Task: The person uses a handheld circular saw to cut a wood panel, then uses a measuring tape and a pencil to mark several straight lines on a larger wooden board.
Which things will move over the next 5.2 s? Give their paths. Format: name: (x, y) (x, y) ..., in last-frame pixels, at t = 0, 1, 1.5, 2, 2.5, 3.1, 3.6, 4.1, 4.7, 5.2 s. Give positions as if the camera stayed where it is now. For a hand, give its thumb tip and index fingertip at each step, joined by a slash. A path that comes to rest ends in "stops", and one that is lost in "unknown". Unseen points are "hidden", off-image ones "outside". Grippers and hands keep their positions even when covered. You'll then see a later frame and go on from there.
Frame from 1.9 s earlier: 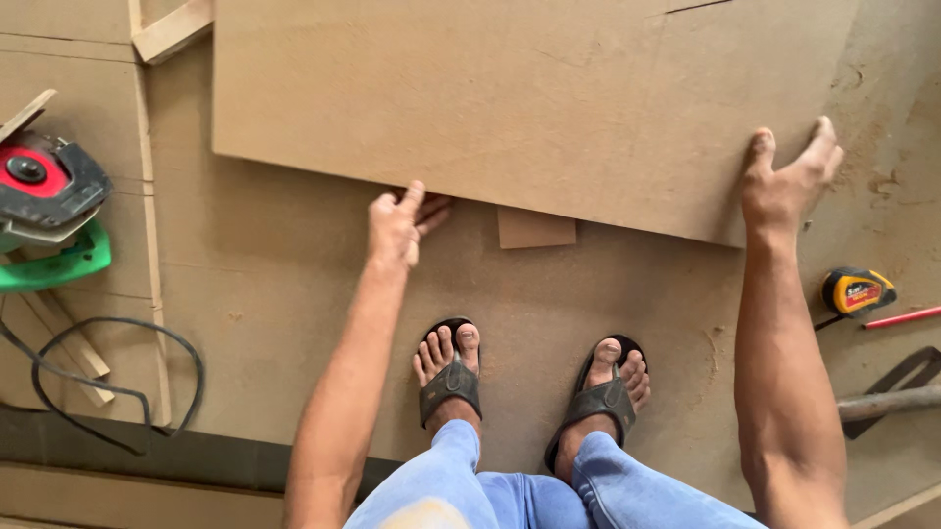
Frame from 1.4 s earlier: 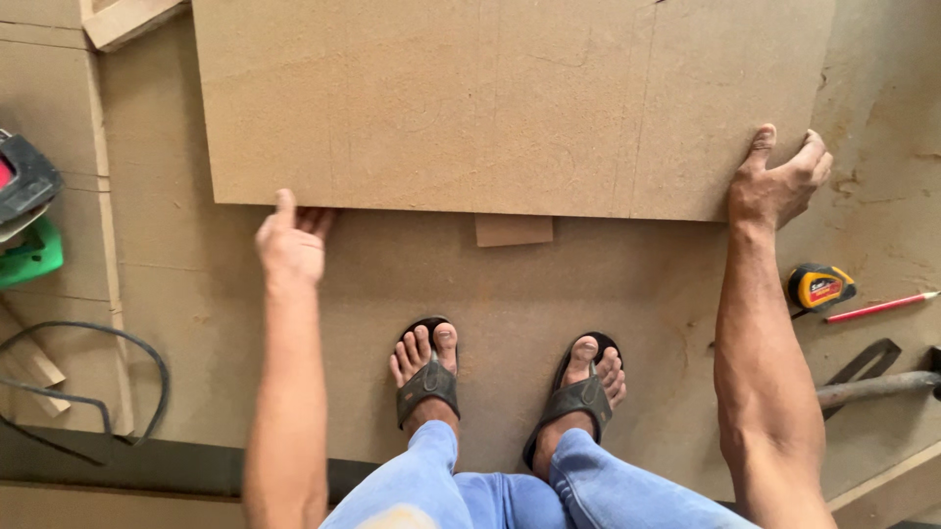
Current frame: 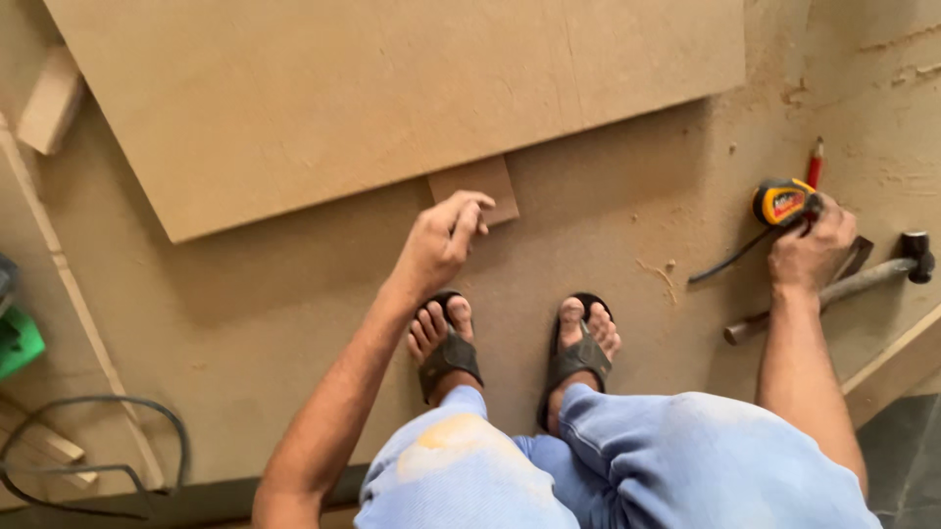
yellow and black tape measure: (784, 203) (734, 134) (547, 169) (577, 200) (340, 209) (152, 249) (173, 232) (185, 244) (178, 249) (184, 240)
red pencil: (815, 168) (755, 86) (533, 95) (607, 139) (774, 77) (761, 58) (752, 44) (780, 43) (775, 57) (772, 51)
left hand: (474, 205)/(488, 205) (555, 211)/(564, 196) (539, 143)/(562, 137) (578, 189)/(564, 158) (357, 214)/(339, 179) (181, 259)/(171, 235) (176, 264)/(161, 247) (179, 286)/(164, 257) (431, 189)/(422, 162) (446, 165)/(444, 158)
right hand: (812, 226)/(820, 205) (717, 148)/(758, 124) (559, 170)/(561, 130) (615, 198)/(608, 180) (749, 123)/(747, 121) (679, 86)/(675, 83) (745, 79)/(740, 75) (764, 79)/(761, 78) (758, 84)/(752, 82) (764, 70)/(757, 64)

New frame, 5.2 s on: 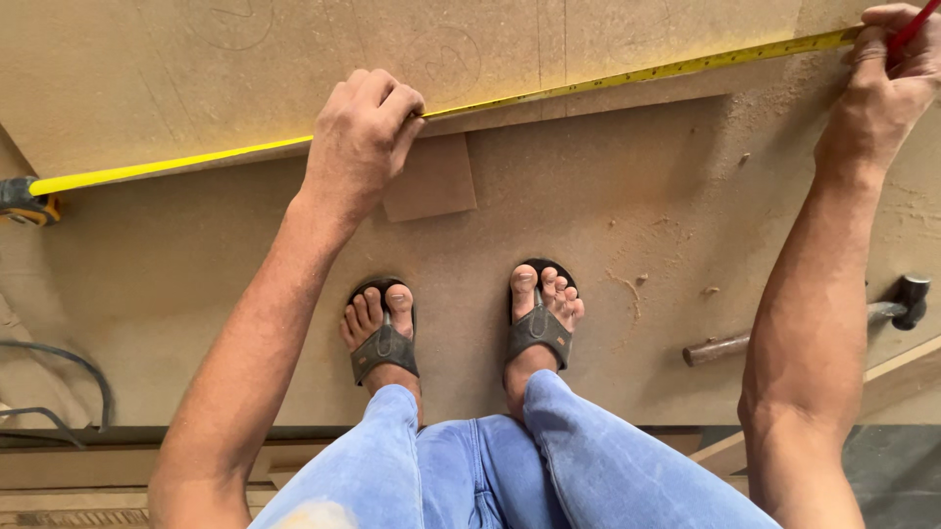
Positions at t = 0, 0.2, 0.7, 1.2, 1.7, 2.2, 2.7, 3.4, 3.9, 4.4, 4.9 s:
yellow and black tape measure: (26, 201) (27, 198) (32, 199) (25, 197) (1, 195) (5, 197) (7, 188) (9, 184) (11, 185) (9, 184) outside
red pencil: (912, 26) (902, 32) (852, 34) (836, 36) (721, 97) (657, 73) (659, 124) (664, 125) (620, 132) (598, 121) (596, 115)
left hand: (416, 118)/(413, 110) (404, 118)/(402, 109) (374, 123)/(368, 115) (387, 118)/(380, 114) (401, 119)/(391, 117) (396, 109)/(388, 113) (394, 104)/(389, 107) (388, 99)/(387, 111) (390, 98)/(391, 110) (395, 101)/(390, 111) (390, 93)/(394, 101)
right hand: (871, 35)/(865, 25) (860, 34)/(852, 31) (814, 33)/(805, 40) (807, 33)/(795, 42) (751, 50)/(756, 2) (661, 74)/(650, 69) (631, 100)/(607, 72) (620, 97)/(605, 69) (556, 116)/(552, 104) (540, 113)/(531, 102) (539, 108)/(532, 97)

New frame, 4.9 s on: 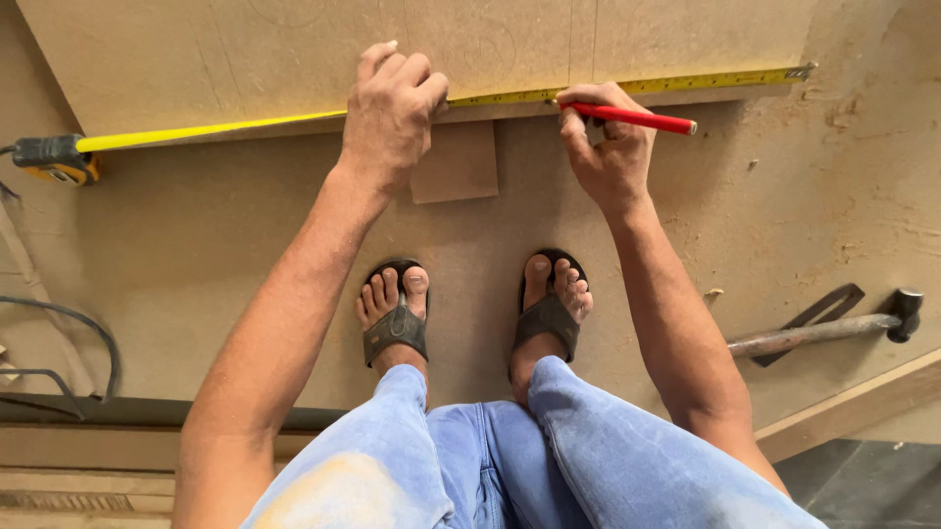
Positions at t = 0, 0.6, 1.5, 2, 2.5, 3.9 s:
yellow and black tape measure: (56, 160) (54, 160) (60, 160) (40, 168) (24, 190) (83, 115)
red pencil: (623, 115) (623, 113) (636, 113) (633, 129) (633, 131) (516, 118)
left hand: (429, 90)/(432, 98) (431, 89)/(435, 97) (433, 92)/(438, 100) (430, 102)/(438, 110) (417, 121)/(422, 124) (267, 109)/(261, 92)
right hand: (570, 108)/(564, 96) (571, 108)/(564, 98) (583, 114)/(572, 107) (605, 95)/(602, 80) (615, 107)/(608, 90) (491, 85)/(484, 76)

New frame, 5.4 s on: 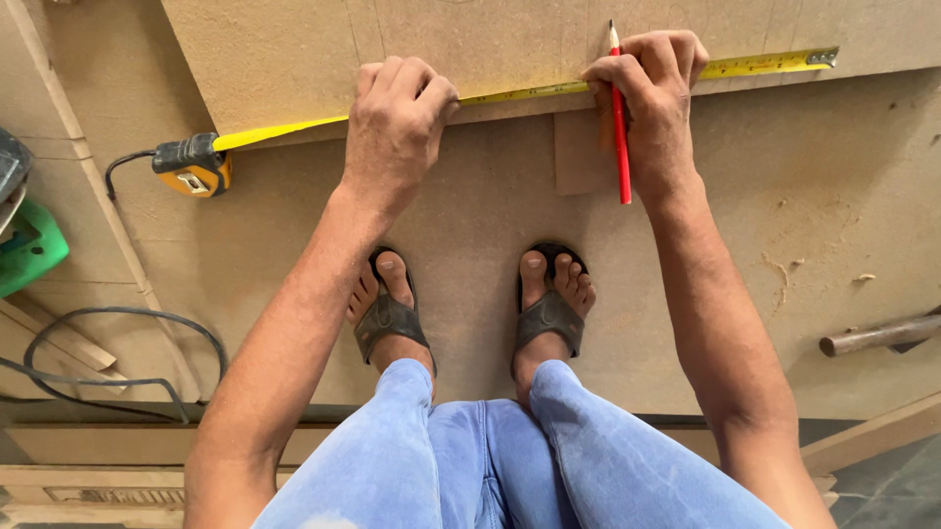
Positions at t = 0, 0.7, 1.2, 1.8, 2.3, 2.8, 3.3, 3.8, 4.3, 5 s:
red pencil: (619, 115) (620, 113) (620, 113) (620, 113) (621, 112) (628, 128) (584, 154) (632, 115) (623, 120) (623, 121)
right hand: (595, 83)/(593, 79) (600, 78)/(593, 80) (603, 83)/(593, 78) (604, 83)/(593, 79) (601, 86)/(591, 79) (600, 95)/(596, 60) (564, 125)/(557, 91) (566, 108)/(561, 99) stops

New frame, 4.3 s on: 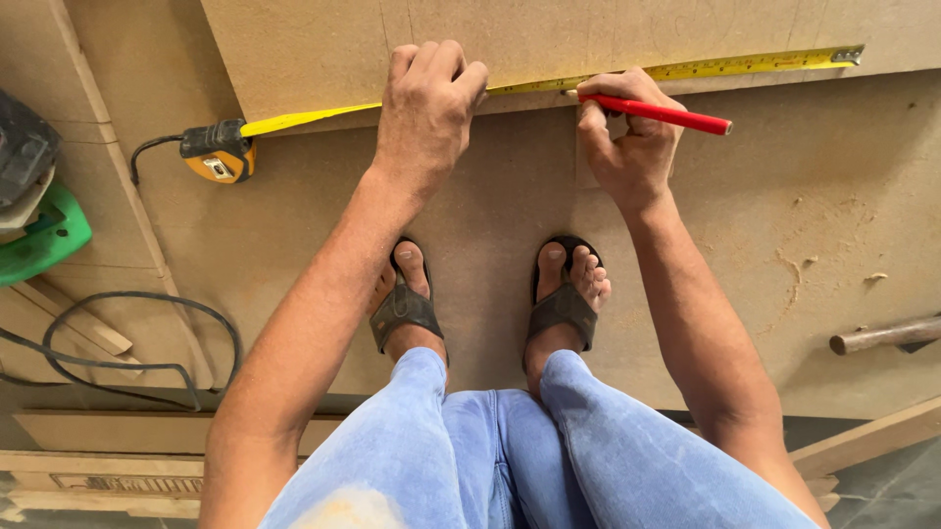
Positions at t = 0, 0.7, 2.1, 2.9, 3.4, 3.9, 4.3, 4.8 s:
yellow and black tape measure: (218, 151) (221, 149) (203, 148) (219, 128) (234, 124) stops
red pencil: (650, 110) (650, 111) (666, 106) (548, 96) (521, 101) (529, 94) (525, 96) (527, 105)
left hand: (478, 85)/(470, 94) (479, 82)/(472, 94) (466, 88)/(466, 92) (327, 85)/(324, 85) (356, 88)/(346, 83) stops
right hand: (592, 99)/(585, 90) (594, 101)/(585, 93) (637, 62)/(639, 46) (522, 58)/(518, 56) (497, 66)/(492, 63) (515, 69)/(502, 63) (510, 71)/(502, 64) (519, 77)/(506, 72)

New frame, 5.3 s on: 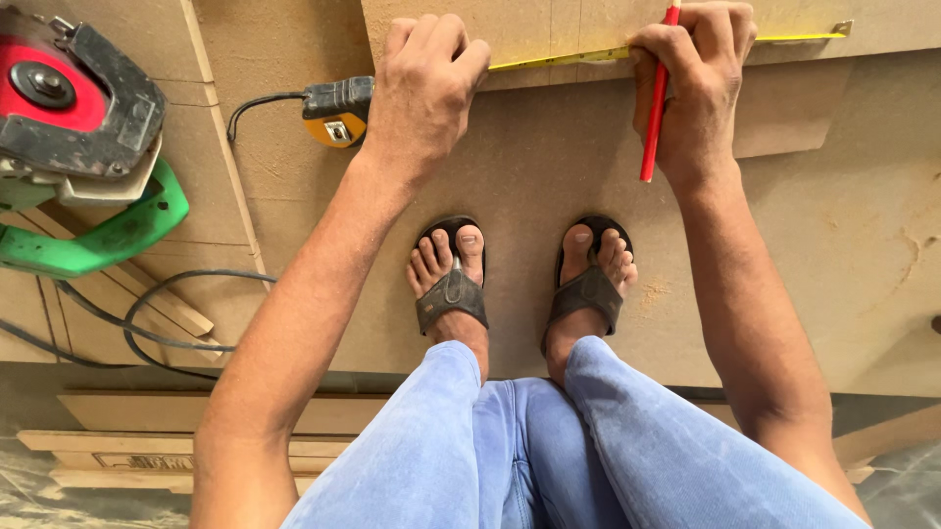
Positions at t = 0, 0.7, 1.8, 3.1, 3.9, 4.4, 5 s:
red pencil: (660, 91) (651, 104) (656, 116) (613, 96) (615, 88) (618, 88) (627, 81)
left hand: (469, 61)/(469, 70) (465, 64)/(469, 69) (461, 69)/(470, 70) (467, 63)/(479, 55) stops
right hand: (642, 46)/(639, 45) (615, 60)/(609, 45) (604, 95)/(594, 75) (557, 77)/(547, 67) (560, 78)/(546, 70) stops

